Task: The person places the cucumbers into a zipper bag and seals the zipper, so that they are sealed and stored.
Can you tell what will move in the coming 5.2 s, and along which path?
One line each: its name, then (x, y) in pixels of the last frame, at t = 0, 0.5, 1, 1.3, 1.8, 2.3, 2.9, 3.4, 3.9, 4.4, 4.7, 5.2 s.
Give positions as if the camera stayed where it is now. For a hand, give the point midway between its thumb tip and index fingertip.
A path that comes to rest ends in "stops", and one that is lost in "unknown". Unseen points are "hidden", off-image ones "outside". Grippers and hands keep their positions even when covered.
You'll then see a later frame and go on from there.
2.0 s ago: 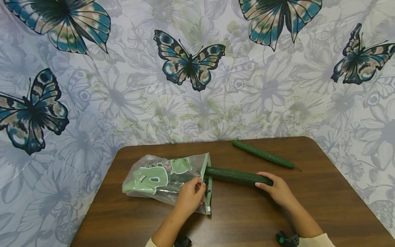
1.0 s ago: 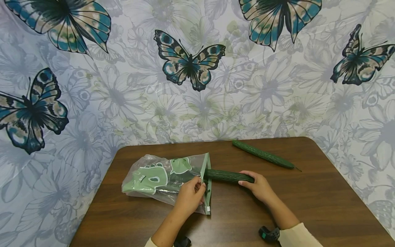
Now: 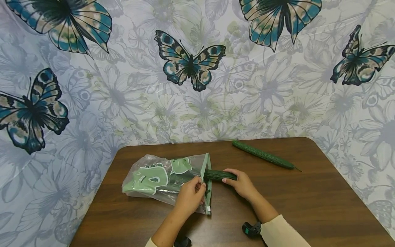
long dark green cucumber: (205, 175) (199, 175) (201, 175) (201, 174) (200, 173) (200, 172) (194, 173) (189, 173) (190, 173) (188, 172) (184, 172) (181, 173)
right hand: (218, 175) (213, 174) (216, 174) (216, 173) (214, 172) (214, 172) (208, 171) (202, 170) (207, 169) (204, 167) (200, 166) (200, 168)

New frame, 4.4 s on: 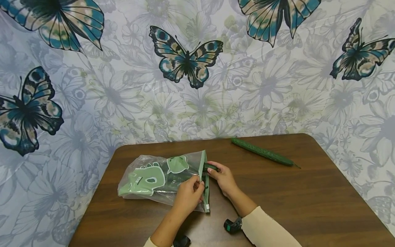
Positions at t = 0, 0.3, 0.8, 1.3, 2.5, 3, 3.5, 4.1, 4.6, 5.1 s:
long dark green cucumber: (186, 171) (182, 171) (179, 172) (174, 172) stops
right hand: (202, 166) (199, 165) (198, 167) (196, 169) (203, 159) (218, 154) (235, 152) (254, 151) (269, 150) (272, 155)

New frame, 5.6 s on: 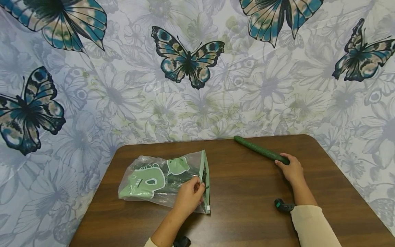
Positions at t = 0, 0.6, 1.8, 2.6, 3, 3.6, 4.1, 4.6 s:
long dark green cucumber: (263, 151) (261, 154) (241, 161) (223, 165) (213, 165) (204, 164) (202, 161) (199, 163)
right hand: (273, 156) (271, 159) (255, 160) (236, 164) (228, 165) (219, 163) (217, 161) (214, 162)

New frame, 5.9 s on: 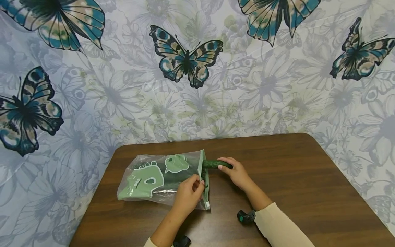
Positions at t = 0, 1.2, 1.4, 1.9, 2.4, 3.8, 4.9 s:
clear zipper bag with green cartoon print: (165, 179) (165, 179) (165, 179) (165, 179) (165, 179) (165, 176) (178, 178)
long dark green cucumber: (197, 164) (192, 170) (188, 171) (181, 170) (173, 169) hidden hidden
left hand: (198, 184) (200, 184) (199, 184) (200, 184) (200, 186) (196, 179) (180, 149)
right hand: (213, 163) (207, 171) (209, 171) (204, 170) (199, 171) (214, 164) (209, 165)

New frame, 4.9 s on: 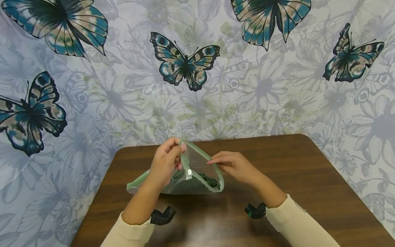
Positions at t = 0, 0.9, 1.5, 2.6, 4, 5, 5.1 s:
clear zipper bag with green cartoon print: (178, 177) (205, 164) (208, 161) (208, 152) (219, 155) stops
left hand: (179, 149) (169, 132) (175, 149) (160, 133) (202, 116) stops
right hand: (208, 164) (225, 135) (222, 124) (244, 111) (207, 117) (207, 120) (207, 120)

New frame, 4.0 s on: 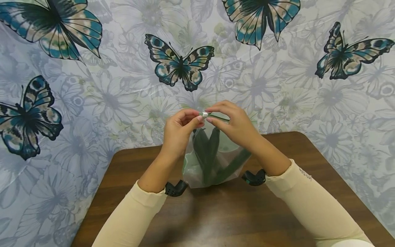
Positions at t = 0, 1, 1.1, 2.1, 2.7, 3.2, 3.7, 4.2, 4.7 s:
left hand: (197, 116) (196, 118) (195, 118) (189, 118) (184, 120) (186, 121) (182, 120) (179, 119) (176, 119)
right hand: (202, 116) (201, 120) (202, 119) (205, 122) (208, 123) (209, 123) (212, 123) (217, 121) (223, 121)

